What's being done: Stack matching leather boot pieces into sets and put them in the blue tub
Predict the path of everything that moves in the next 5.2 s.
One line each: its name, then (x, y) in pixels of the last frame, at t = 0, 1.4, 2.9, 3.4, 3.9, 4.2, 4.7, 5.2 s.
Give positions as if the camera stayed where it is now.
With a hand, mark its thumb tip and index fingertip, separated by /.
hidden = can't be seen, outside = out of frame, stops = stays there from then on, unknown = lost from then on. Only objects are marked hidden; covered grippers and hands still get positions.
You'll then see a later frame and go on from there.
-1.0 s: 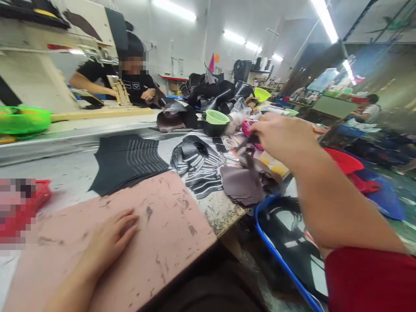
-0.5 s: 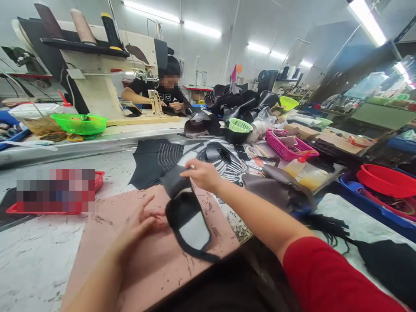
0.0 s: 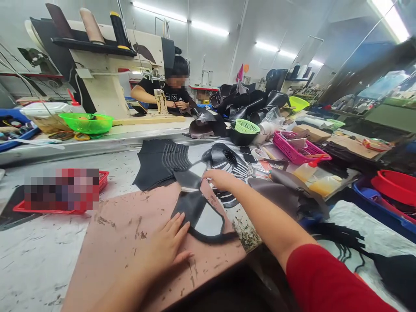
black leather boot upper with grey lining patches: (197, 204) (180, 228) hidden hidden hidden (177, 224) (181, 224) (182, 224)
left hand: (193, 254)/(190, 225) (201, 279)/(208, 283) (94, 190)/(77, 184) (99, 185)/(85, 180) (122, 238)/(127, 223) outside/(175, 305) (173, 306)/(174, 302) (174, 309)/(175, 299)
right hand: (207, 180)/(202, 179) (209, 270)/(206, 280) unknown

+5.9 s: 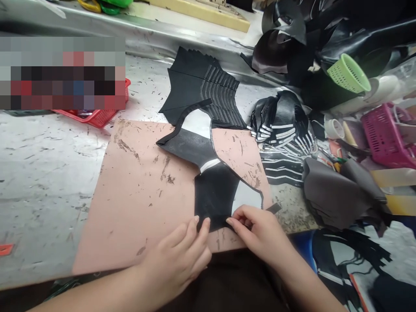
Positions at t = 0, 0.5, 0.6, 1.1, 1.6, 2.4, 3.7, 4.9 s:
black leather boot upper with grey lining patches: (214, 178) (214, 176) (215, 176) (212, 175) (211, 174) (215, 175) hidden outside
matte black fabric boot shaft panel: (200, 85) (200, 85) (200, 85) (200, 85) (200, 85) (200, 85) (203, 87) (185, 187)
left hand: (204, 258)/(202, 245) (221, 260)/(220, 238) (223, 260)/(222, 236) (230, 259)/(232, 236) (238, 260)/(240, 237) (232, 255)/(230, 231) (201, 92)/(197, 87) outside
right hand: (230, 218)/(235, 226) (244, 222)/(245, 232) (249, 224)/(253, 236) (256, 221)/(259, 230) (254, 215)/(267, 225) (248, 243)/(244, 220) unknown

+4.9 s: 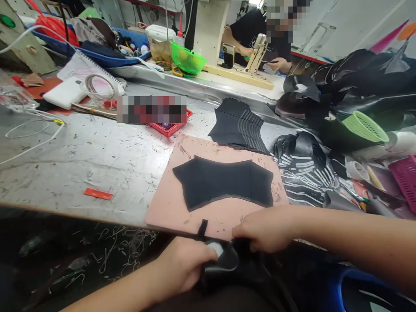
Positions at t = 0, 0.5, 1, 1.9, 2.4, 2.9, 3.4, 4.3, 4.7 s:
black leather boot upper with grey lining patches: (237, 264) (229, 242) (230, 229) (230, 227) (236, 224) (239, 218) (239, 215) (250, 212) (253, 213)
matte black fabric boot shaft panel: (223, 181) (223, 181) (223, 181) (223, 176) (222, 177) (221, 177) (220, 177) (221, 171) (220, 169)
left hand: (203, 256)/(219, 265) (191, 242)/(200, 236) (192, 232)/(199, 227) (189, 233)/(199, 225) (195, 227)/(203, 220) (205, 221)/(214, 211) (210, 207)/(223, 199) (228, 199)/(238, 195) (230, 202)/(242, 195)
right hand: (255, 246)/(239, 248) (226, 223)/(234, 228) (221, 204)/(222, 209) (219, 202)/(223, 206) (216, 200)/(225, 204) (241, 195)/(245, 203) (239, 191)/(244, 199) (261, 196)/(265, 204) (261, 195)/(264, 203)

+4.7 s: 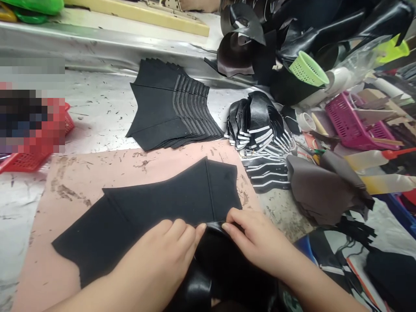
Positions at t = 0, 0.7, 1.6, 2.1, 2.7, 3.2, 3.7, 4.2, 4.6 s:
black leather boot upper with grey lining patches: (221, 267) (232, 262) (238, 263) (242, 271) (239, 269) (216, 267) (196, 271) (188, 248) (202, 281)
matte black fabric boot shaft panel: (155, 212) (158, 204) (162, 200) (166, 200) (159, 199) (158, 207) (163, 208) (160, 206) (165, 245)
U-shaped black leather vamp piece: (259, 111) (259, 111) (259, 111) (259, 111) (259, 111) (259, 111) (259, 111) (259, 111) (246, 119)
left hand: (185, 259)/(201, 231) (203, 245)/(217, 228) (204, 248)/(221, 227) (229, 234)/(234, 226) (232, 233)/(230, 228) (210, 235)/(223, 225) (151, 249)/(191, 233) (99, 306)/(112, 271) (127, 310)/(158, 268)
right hand: (226, 222)/(232, 234) (245, 219)/(244, 223) (247, 224)/(254, 223) (247, 224)/(254, 220) (250, 224)/(252, 224) (251, 236)/(238, 228) (254, 244)/(233, 224) (259, 178)/(246, 172) (262, 125)/(266, 119)

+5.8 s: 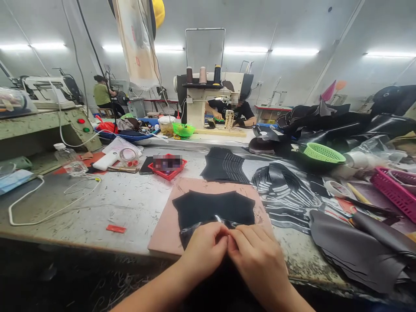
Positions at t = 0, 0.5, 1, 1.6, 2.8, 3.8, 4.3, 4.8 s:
U-shaped black leather vamp piece: (226, 264) (241, 262) (231, 238) (227, 251) (215, 260) (220, 258) (205, 247) (154, 233)
left hand: (225, 237)/(232, 240) (234, 239)/(239, 243) (271, 304)/outside (219, 224)/(219, 221) (215, 233)/(216, 244) (218, 236)/(221, 247) (206, 217)/(204, 225) (159, 213)/(158, 216)
right hand: (235, 234)/(229, 238) (264, 231)/(259, 239) (254, 229)/(247, 229) (230, 228)/(222, 221) (218, 227)/(216, 234) (224, 229)/(220, 239) (236, 262)/(229, 265) (275, 255)/(276, 251)

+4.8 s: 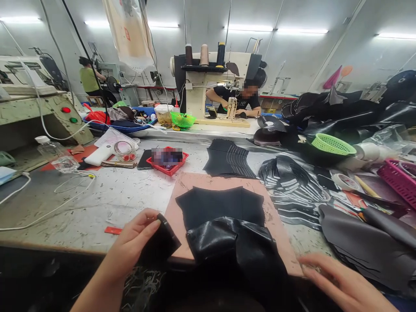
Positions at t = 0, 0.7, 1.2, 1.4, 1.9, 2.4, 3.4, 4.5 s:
black leather boot upper with grey lining patches: (234, 247) (231, 246) (290, 175) (259, 139) (225, 194) (236, 205) (231, 210) (230, 216)
matte black fabric boot shaft panel: (221, 204) (222, 207) (330, 140) (296, 110) (214, 156) (216, 162) (222, 177) (221, 184)
U-shaped black leather vamp piece: (159, 245) (148, 240) (195, 237) (199, 237) (186, 220) (175, 228) (174, 229) (179, 225)
left hand: (163, 221)/(162, 223) (157, 220)/(157, 223) (226, 192)/(229, 191) (232, 211)/(233, 197) (220, 270)/(222, 241) (218, 258)/(213, 239) (211, 270)/(221, 250) (213, 254)/(223, 250)
right hand: (294, 259)/(292, 253) (264, 245)/(259, 243) (318, 146)/(315, 142) (275, 117)/(275, 113) (229, 192)/(234, 179) (235, 199)/(244, 180) (242, 221)/(249, 192) (236, 228)/(240, 206)

